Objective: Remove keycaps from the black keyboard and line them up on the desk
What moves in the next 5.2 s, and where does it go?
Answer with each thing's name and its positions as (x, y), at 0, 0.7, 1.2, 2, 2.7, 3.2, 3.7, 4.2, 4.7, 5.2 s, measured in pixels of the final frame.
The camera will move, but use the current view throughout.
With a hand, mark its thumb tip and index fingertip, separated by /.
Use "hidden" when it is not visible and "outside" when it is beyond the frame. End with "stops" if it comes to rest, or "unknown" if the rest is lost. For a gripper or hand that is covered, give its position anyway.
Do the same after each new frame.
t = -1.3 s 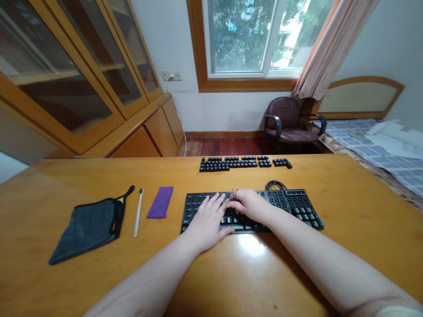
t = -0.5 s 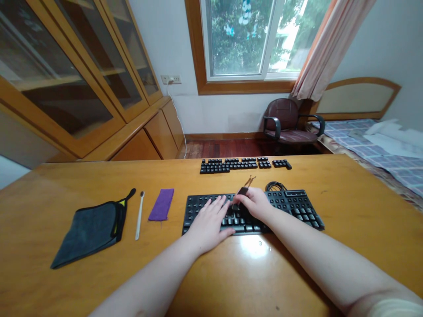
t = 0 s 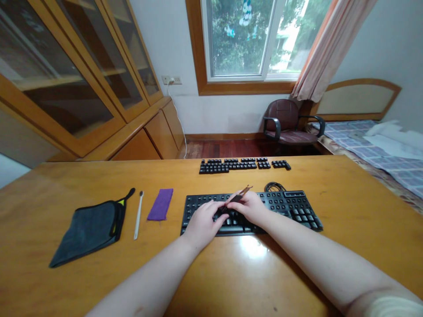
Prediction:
wire keycap puller: (237, 197) (237, 202) (241, 206) (241, 213) (239, 208) (238, 206) (240, 158) hidden hidden hidden
black keycap: (223, 210) (220, 209) (220, 207) (221, 206) (224, 206) (225, 202) (233, 158) (231, 172) stops
left hand: (226, 216)/(226, 204) (222, 212)/(226, 204) (223, 210)/(225, 201) (219, 206)/(224, 203) (221, 209)/(223, 204) (224, 210)/(223, 201) (225, 213)/(227, 203) stops
right hand: (227, 205)/(225, 206) (226, 211)/(223, 208) (228, 213)/(224, 209) (229, 218)/(224, 213) (229, 209)/(225, 203) (230, 206)/(226, 200) (236, 157)/(236, 154) (234, 173)/(234, 171) stops

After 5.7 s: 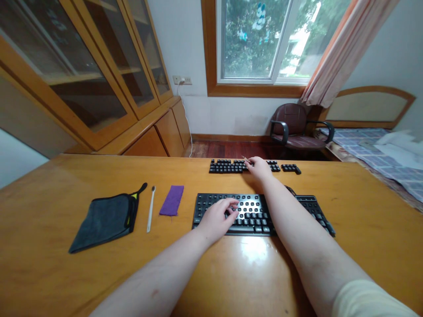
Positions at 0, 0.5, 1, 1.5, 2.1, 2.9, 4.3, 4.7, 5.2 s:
wire keycap puller: (248, 162) (255, 156) (270, 177) (252, 195) (248, 207) (253, 211) (249, 204) (250, 201) (254, 190)
left hand: (235, 213)/(239, 204) (235, 213)/(239, 204) (243, 229)/(245, 216) (246, 241)/(253, 224) (245, 243)/(254, 222) (242, 240)/(253, 224) (241, 240)/(255, 223) (241, 240)/(255, 223) (239, 216)/(236, 203)
right hand: (246, 162)/(246, 163) (251, 155)/(248, 158) (268, 165)/(263, 181) (246, 199)/(249, 203) (246, 215)/(249, 216) (249, 220)/(245, 218) (247, 210)/(248, 213) (247, 204)/(248, 208) (247, 193)/(242, 197)

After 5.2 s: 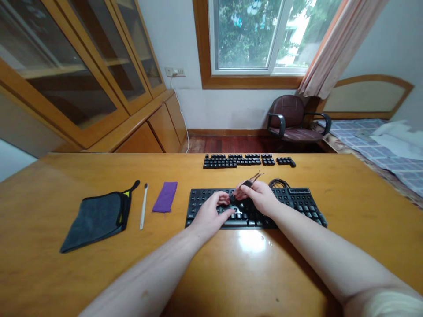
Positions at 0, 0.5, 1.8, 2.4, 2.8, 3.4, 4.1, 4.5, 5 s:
wire keycap puller: (247, 185) (243, 191) (241, 196) (245, 198) (245, 203) (250, 207) (241, 205) hidden hidden
black keycap: (233, 198) (226, 201) (225, 201) (228, 202) (226, 203) (229, 203) (231, 202) (241, 168) (239, 167)
left hand: (232, 211)/(229, 198) (229, 206)/(230, 198) (228, 204)/(232, 197) (227, 201)/(230, 199) (226, 199)/(228, 196) (226, 200)/(227, 197) (230, 205)/(226, 198) (229, 203)/(228, 195) (227, 202)/(228, 196)
right hand: (240, 187)/(235, 192) (237, 194)/(230, 197) (234, 199)/(228, 200) (235, 203)/(229, 203) (235, 207)/(228, 206) (236, 211)/(232, 213) (232, 207)/(228, 199) (242, 172)/(242, 167) (243, 168)/(243, 167)

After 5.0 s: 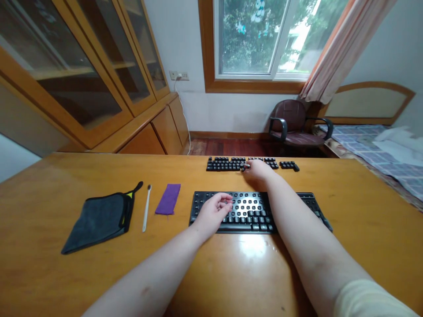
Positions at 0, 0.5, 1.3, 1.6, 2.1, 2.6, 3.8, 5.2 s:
wire keycap puller: hidden hidden hidden hidden hidden hidden (275, 147) (245, 204)
left hand: (231, 206)/(232, 200) (231, 207)/(232, 200) (231, 207)/(232, 201) (232, 207)/(233, 201) (232, 207)/(233, 200) (232, 208)/(233, 201) (238, 221)/(243, 215) (241, 244)/(252, 221)
right hand: (246, 172)/(246, 170) (242, 172)/(244, 169) (243, 171)/(244, 168) (243, 171)/(243, 168) (243, 171)/(244, 168) (243, 170)/(244, 167) (266, 146)/(258, 150) (239, 214)/(240, 213)

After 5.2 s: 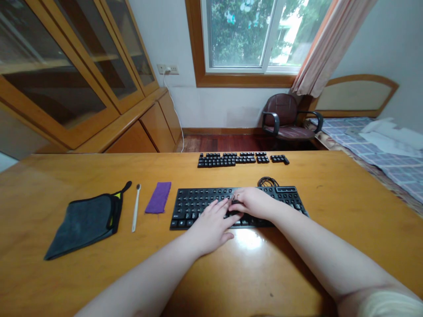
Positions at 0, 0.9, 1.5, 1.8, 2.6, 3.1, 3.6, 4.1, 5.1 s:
wire keycap puller: (235, 199) (236, 198) (243, 189) (239, 199) (240, 203) (241, 204) (236, 205) (239, 195) hidden
black keycap: hidden hidden (235, 204) (223, 208) (219, 206) (221, 197) (224, 203) (229, 190) (238, 166)
left hand: (232, 238)/(242, 215) (231, 231)/(242, 215) (232, 229)/(239, 211) (229, 213)/(230, 202) (226, 209)/(228, 201) (218, 196)/(222, 191) (221, 201)/(219, 198) (221, 200)/(220, 194) (221, 202)/(222, 194)
right hand: (230, 209)/(231, 208) (230, 204)/(230, 203) (235, 191)/(235, 194) (229, 205)/(227, 205) (227, 210)/(222, 207) (231, 213)/(225, 212) (229, 209)/(222, 200) (233, 192)/(230, 184) (239, 168)/(241, 164)

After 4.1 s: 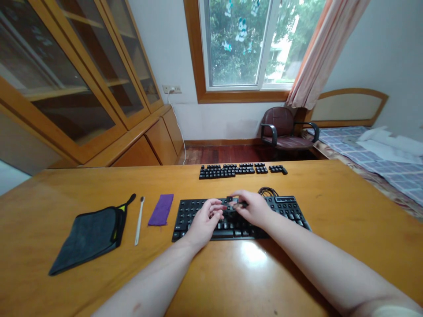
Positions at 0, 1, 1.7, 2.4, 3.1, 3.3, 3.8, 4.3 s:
wire keycap puller: (239, 205) hidden hidden hidden (248, 203) (245, 205) (245, 214) (245, 215)
black keycap: (229, 200) (238, 176) stops
left hand: (222, 210)/(221, 204) (222, 212)/(223, 204) (222, 212)/(223, 204) (222, 213)/(224, 205) (236, 245)/(244, 229) stops
right hand: (234, 203)/(230, 194) (239, 178)/(241, 174) (239, 176)/(240, 174) (239, 172)/(240, 171) (244, 201)/(243, 206) (241, 204)/(241, 209) (239, 223)/(237, 224) (239, 219)/(235, 219)

